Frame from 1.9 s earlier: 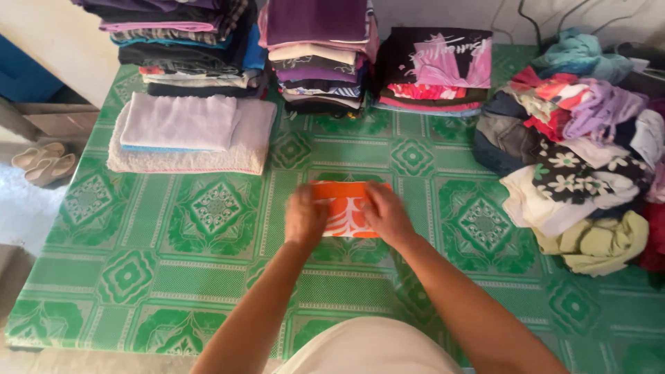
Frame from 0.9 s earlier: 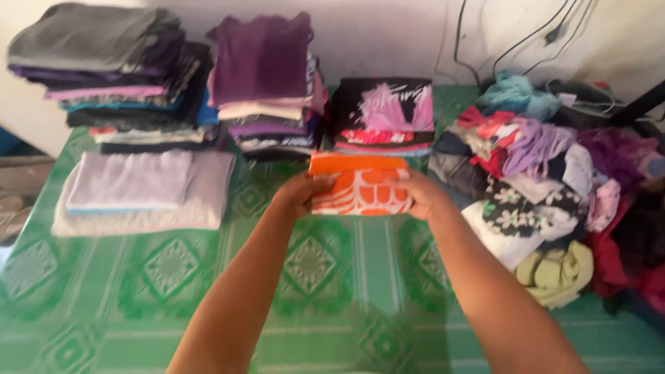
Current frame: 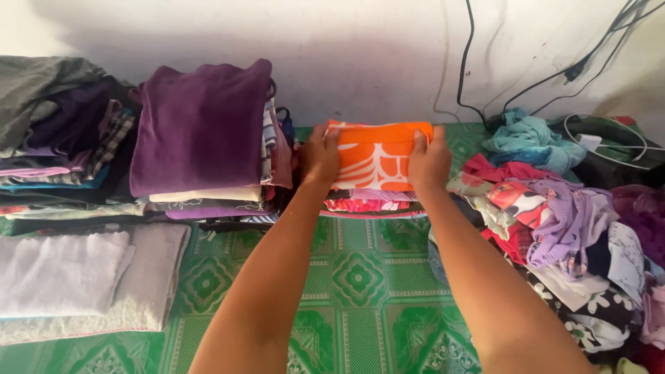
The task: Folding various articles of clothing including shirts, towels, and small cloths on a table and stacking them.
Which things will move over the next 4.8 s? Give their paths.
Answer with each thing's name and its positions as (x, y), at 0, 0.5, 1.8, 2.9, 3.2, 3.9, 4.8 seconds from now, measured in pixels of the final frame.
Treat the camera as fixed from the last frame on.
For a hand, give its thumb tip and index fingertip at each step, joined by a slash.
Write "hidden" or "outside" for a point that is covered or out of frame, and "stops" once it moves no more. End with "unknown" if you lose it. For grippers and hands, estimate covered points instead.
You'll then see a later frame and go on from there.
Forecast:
orange and white patterned garment: (376, 156) (383, 170) stops
lilac floral camisole top: (566, 220) (566, 220) (566, 220) (578, 252) (437, 312) (307, 365) (293, 362)
left hand: (335, 130)/(328, 132) (363, 144)/(351, 120) (424, 210)/(425, 183) (543, 304)/(542, 296) (376, 327)/(376, 329) outside outside
right hand: (417, 130)/(427, 131) (397, 139)/(412, 117) (423, 213)/(435, 181) (555, 332)/(619, 287) (464, 345)/(470, 324) (371, 349)/(377, 312) outside

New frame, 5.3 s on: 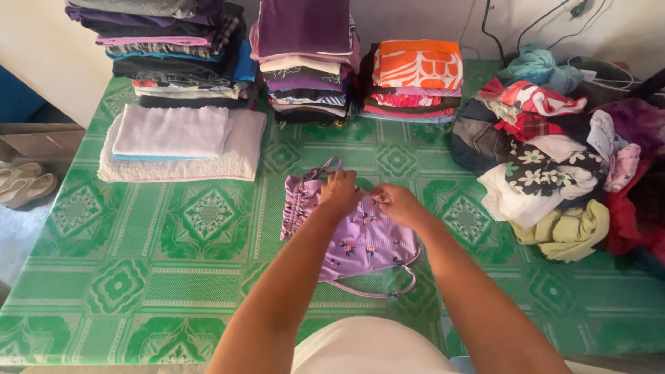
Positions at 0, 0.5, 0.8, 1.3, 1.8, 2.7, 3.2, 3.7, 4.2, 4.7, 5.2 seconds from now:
lilac floral camisole top: (359, 234) (343, 219) (319, 181) (368, 152) (357, 187) (351, 194) (368, 117) (359, 196) (384, 194) (388, 198) (389, 198)
left hand: (360, 190)/(355, 177) (361, 173)/(364, 174) (258, 108)/(268, 109) (289, 178)/(294, 173) (300, 203)/(298, 192) (255, 161)/(259, 153) (269, 122)/(269, 114) (291, 205)/(274, 202) (400, 196)/(399, 168) (365, 197)/(366, 191) (367, 207)/(369, 203)
right hand: (380, 205)/(371, 195) (368, 194)/(359, 186) (383, 241)/(388, 233) (410, 182)/(418, 173) (401, 210)/(403, 204) (426, 173)/(425, 167) (471, 133)/(473, 127) (408, 225)/(404, 214) (437, 192)/(424, 199) (404, 194)/(411, 199) (416, 193)/(427, 190)

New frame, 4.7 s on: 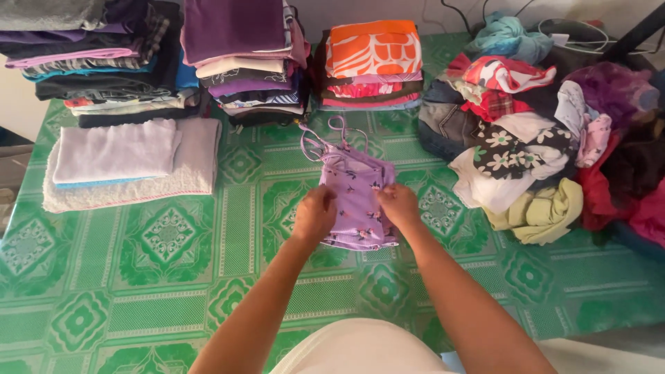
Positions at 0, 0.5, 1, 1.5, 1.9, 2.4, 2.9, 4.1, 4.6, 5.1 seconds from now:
lilac floral camisole top: (357, 199) (361, 198) (357, 193) (346, 185) (346, 206) (345, 218) (336, 228) (349, 216) (359, 218) (362, 216)
left hand: (332, 202)/(332, 195) (338, 210)/(340, 205) (332, 177)/(326, 180) (315, 203)/(323, 193) (318, 239)/(319, 211) (315, 228)/(318, 215) (300, 219)/(272, 210) (332, 236)/(339, 228) (331, 202)/(324, 196) (332, 191)/(327, 188)
right hand: (375, 191)/(385, 195) (390, 187)/(401, 184) (379, 176)/(387, 166) (379, 197)/(379, 185) (373, 234)/(365, 209) (379, 213)/(371, 208) (368, 197)/(383, 189) (368, 199)/(375, 182) (388, 215)/(412, 206) (366, 229)/(404, 214)

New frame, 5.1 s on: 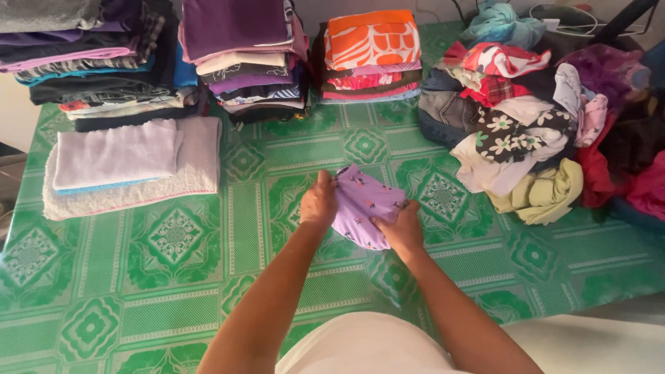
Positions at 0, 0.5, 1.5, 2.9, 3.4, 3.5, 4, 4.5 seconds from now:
lilac floral camisole top: (366, 207) (356, 201) (366, 193) (361, 188) (319, 171) (304, 138) outside (236, 6)
left hand: (334, 183)/(329, 181) (336, 170)/(331, 167) (336, 170)/(314, 167) (335, 182)/(336, 190) (290, 155)/(304, 153) (271, 124)/(286, 122) outside outside
right hand: (371, 219)/(408, 203) (354, 218)/(360, 194) (389, 190)/(401, 176) (380, 183)/(373, 175) (344, 158)/(345, 151) (330, 127)/(334, 120) outside outside

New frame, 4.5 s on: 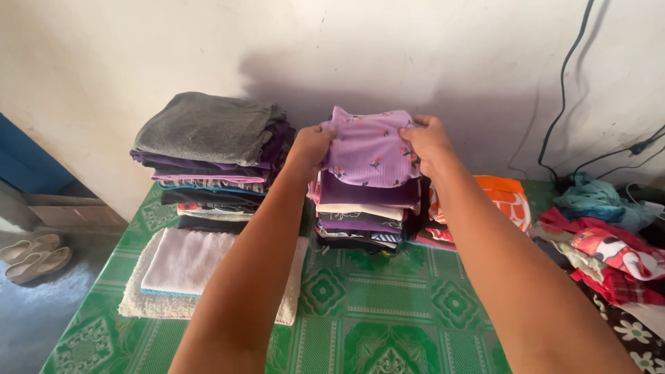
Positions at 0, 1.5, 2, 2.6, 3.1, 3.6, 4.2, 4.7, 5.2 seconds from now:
red cartoon print towel: (618, 249) (618, 249) (618, 249) (618, 249) (618, 249) (618, 249) (633, 256) (543, 334) outside
left hand: (334, 127)/(337, 132) (363, 143)/(357, 126) (357, 127)/(352, 111) (359, 169)/(350, 142) (457, 292)/(446, 243) (573, 346)/(559, 313) (631, 293)/(623, 278) outside outside
right hand: (401, 131)/(415, 119) (372, 145)/(374, 128) (380, 138)/(381, 122) (390, 179)/(392, 153) (459, 304)/(462, 268) (597, 361)/(598, 328) (649, 358)/(649, 336) (572, 354)/(566, 348) outside

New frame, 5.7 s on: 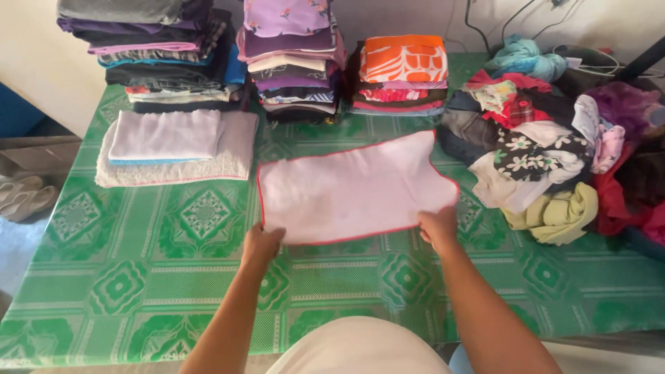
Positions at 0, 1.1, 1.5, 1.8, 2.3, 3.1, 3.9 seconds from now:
red cartoon print towel: (355, 191) (364, 202) (380, 204) (381, 203) (382, 203) (382, 203) (374, 197)
left hand: (279, 226)/(275, 226) (365, 184)/(358, 166) (385, 203)/(390, 186) (375, 210)/(369, 186) (372, 216)/(365, 189) (361, 235)/(362, 215) (339, 197)/(333, 188)
right hand: (423, 210)/(429, 213) (400, 184)/(390, 198) (417, 197)/(411, 199) (420, 202)/(421, 204) (375, 212)/(375, 192) (392, 249)/(389, 222) (415, 200)/(412, 197)

